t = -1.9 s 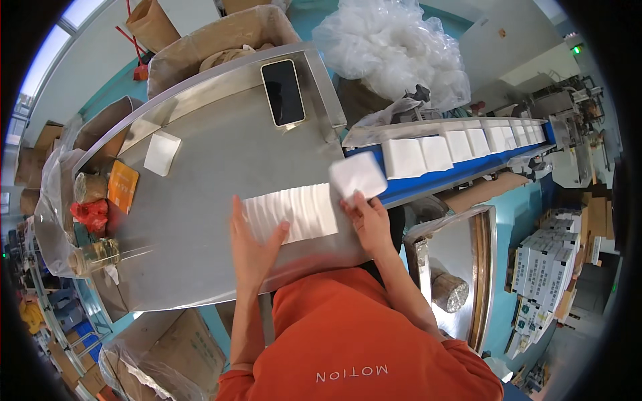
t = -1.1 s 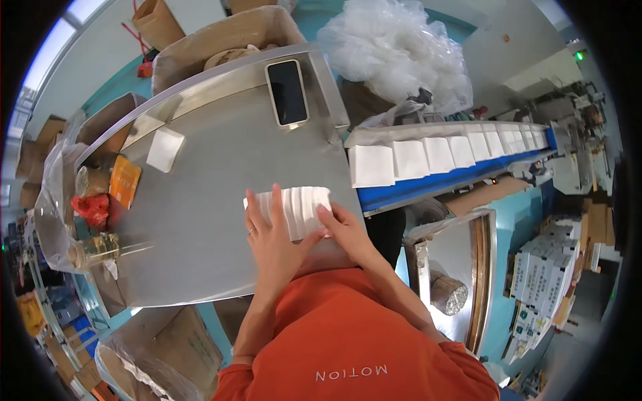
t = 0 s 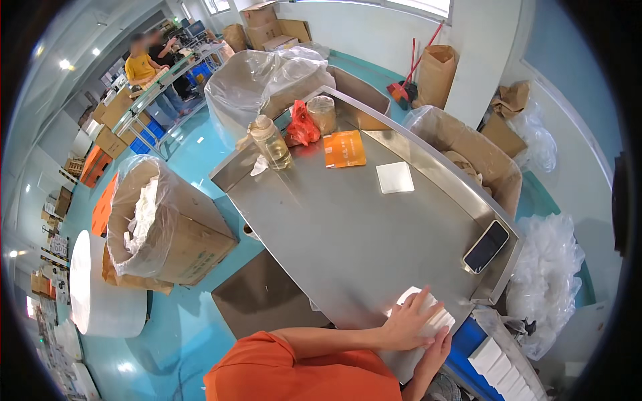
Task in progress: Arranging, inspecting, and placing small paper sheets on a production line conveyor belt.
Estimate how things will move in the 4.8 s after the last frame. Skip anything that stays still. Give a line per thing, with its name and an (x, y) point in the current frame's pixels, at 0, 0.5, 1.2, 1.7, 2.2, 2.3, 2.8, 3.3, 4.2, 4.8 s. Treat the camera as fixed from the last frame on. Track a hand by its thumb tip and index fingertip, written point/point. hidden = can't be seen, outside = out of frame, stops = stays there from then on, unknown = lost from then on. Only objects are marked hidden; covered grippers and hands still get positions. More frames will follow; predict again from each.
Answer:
short row of folded white napkins: (423, 313) (430, 323) (432, 325) (434, 326) (433, 320) (432, 319) (436, 330) (432, 322) (440, 331) (443, 334)
small white napkin stack: hidden hidden hidden hidden hidden hidden hidden (448, 344) (498, 368) hidden
small white napkin stack: hidden hidden hidden hidden hidden hidden hidden hidden (477, 347) (507, 373)
left hand: (428, 338)/(443, 302) (427, 345)/(443, 309) (421, 335)/(430, 296) (422, 336)/(426, 296) (423, 335)/(430, 295) (423, 331)/(427, 294) (425, 339)/(430, 315) (423, 337)/(430, 307) (428, 346)/(436, 317) (428, 340)/(435, 324)
right hand: (441, 330)/(438, 329) (441, 336)/(440, 329) (434, 330)/(427, 327) (435, 331)/(431, 331) (422, 331)/(410, 332) (425, 330)/(414, 329) (435, 334)/(433, 330) (446, 352)/(446, 351) (465, 358)/(458, 352) (437, 335)/(448, 331)

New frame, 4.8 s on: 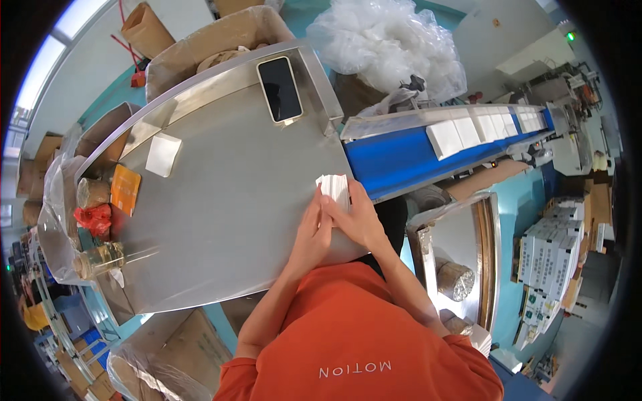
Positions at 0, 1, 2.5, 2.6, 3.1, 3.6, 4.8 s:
short row of folded white napkins: (333, 191) (385, 161) hidden hidden hidden hidden hidden
tape-wrapped cylindrical weight: (454, 280) (454, 280) (454, 280) (454, 280) (454, 280) (459, 292) (482, 338)
left hand: (331, 209)/(323, 188) (369, 243)/(362, 226) (467, 325)/(473, 323) (470, 327)/(478, 321) (478, 314)/(489, 315) (479, 301)/(496, 288) outside
right hand: (332, 196)/(341, 178) (368, 231)/(357, 232) (468, 341)/(472, 340) (469, 343)/(470, 342) (469, 337)/(476, 338) (470, 329)/(478, 330) outside

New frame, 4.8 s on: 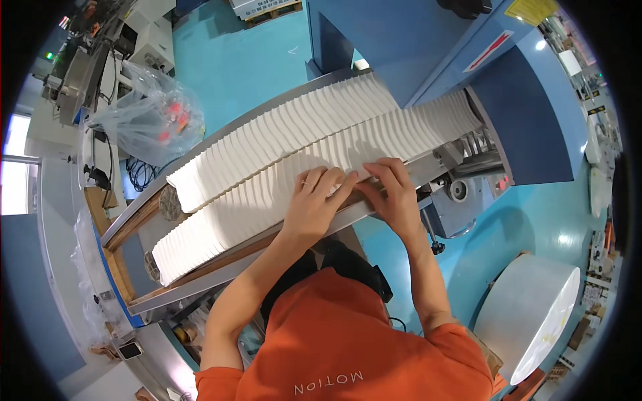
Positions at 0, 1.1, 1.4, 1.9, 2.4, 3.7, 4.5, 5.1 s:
bundle of folded white napkins: hidden (374, 167) (365, 229) (252, 284) (246, 294) (284, 258) (241, 261) (220, 254)
left hand: (342, 199)/(352, 177) (335, 195)/(342, 178) (322, 214)/(322, 193) (260, 302)/(242, 268) (247, 308)/(240, 290) (274, 259)/(276, 204) (233, 271)/(231, 237) (222, 269)/(212, 247)
right hand: (364, 186)/(370, 167) (410, 202)/(430, 192) (372, 283)/(374, 287) (274, 293)/(268, 263) (268, 281)/(260, 247) (348, 190)/(360, 174) (260, 259)/(254, 243) (246, 269)/(232, 244)

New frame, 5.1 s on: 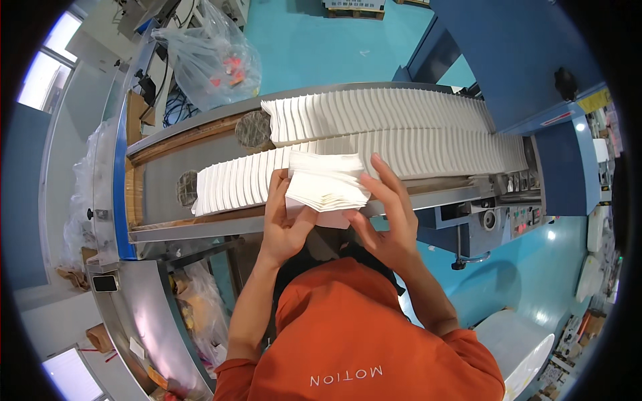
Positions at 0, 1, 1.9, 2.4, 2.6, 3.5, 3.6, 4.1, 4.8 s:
bundle of folded white napkins: (326, 188) (317, 166) (302, 224) (321, 246) (383, 278) (502, 366) (510, 358) (563, 271) (560, 303)
left hand: (313, 208)/(311, 181) (309, 174)/(305, 152) (292, 241)/(288, 218) (307, 252)/(306, 223) (363, 279)/(371, 251) (494, 360)/(501, 351) (503, 352)/(509, 342) (556, 278)/(557, 263) (553, 305)/(546, 311)
right hand: (349, 212)/(365, 177) (346, 167)/(352, 147) (329, 217)/(323, 189) (342, 272)/(324, 259) (389, 306)/(386, 302) (497, 378)/(505, 377) (506, 369)/(513, 368) (563, 284)/(569, 284) (568, 296)/(573, 298)

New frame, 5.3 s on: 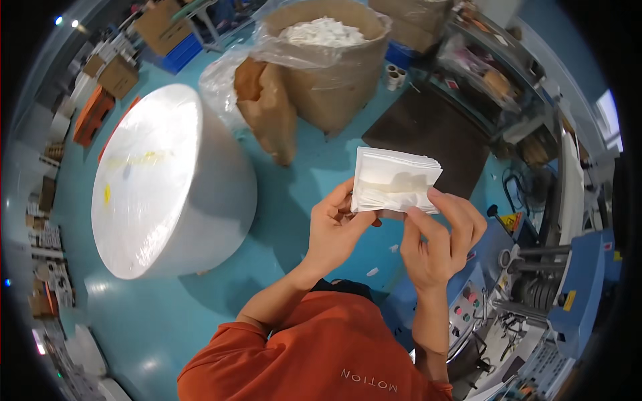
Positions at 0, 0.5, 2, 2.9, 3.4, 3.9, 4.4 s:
bundle of folded white napkins: (394, 181) (322, 197) (506, 170) (434, 277) (427, 272) (373, 262) hidden
left hand: (374, 209)/(374, 183) (293, 225)/(294, 192) (480, 159)/(476, 167) (385, 234)/(382, 228) (370, 231)/(374, 231) (342, 261)/(337, 257) (351, 257)/(341, 249)
right hand: (415, 209)/(415, 212) (317, 226)/(313, 225) (492, 180)/(489, 178) (427, 365)/(422, 381) (411, 374)/(409, 385) (416, 382)/(412, 391) (409, 391)/outside

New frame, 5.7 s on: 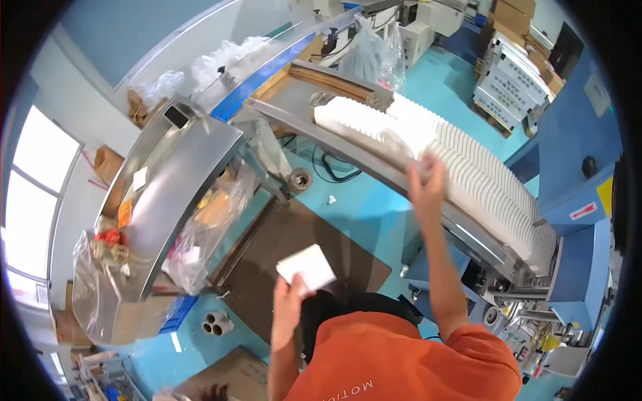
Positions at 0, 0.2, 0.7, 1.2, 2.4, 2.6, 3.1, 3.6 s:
bundle of folded white napkins: (306, 269) (246, 157) (319, 22) (319, 22) (319, 22) (319, 22) hidden hidden
square stack of white napkins: (409, 140) (431, 146) (347, 104) (234, 103) (293, 35) (293, 35) hidden hidden
long row of folded white napkins: (411, 160) (411, 160) (411, 160) (411, 160) (398, 155) (392, 155) (381, 143) (362, 127)
left hand: (299, 274)/(302, 266) (241, 165)/(246, 162) (254, 104)/(246, 96) (233, 106)/(229, 108) (325, 98)/(341, 110) (319, 88)/(332, 100) (325, 101)/(326, 112) (308, 104)/(313, 99)
right hand: (409, 176)/(422, 164) (437, 155)/(447, 142) (361, 128)/(373, 115) (261, 122)/(267, 116) (485, 213)/(491, 217) (488, 215)/(495, 224) (457, 190)/(464, 192) (402, 159)/(431, 162)

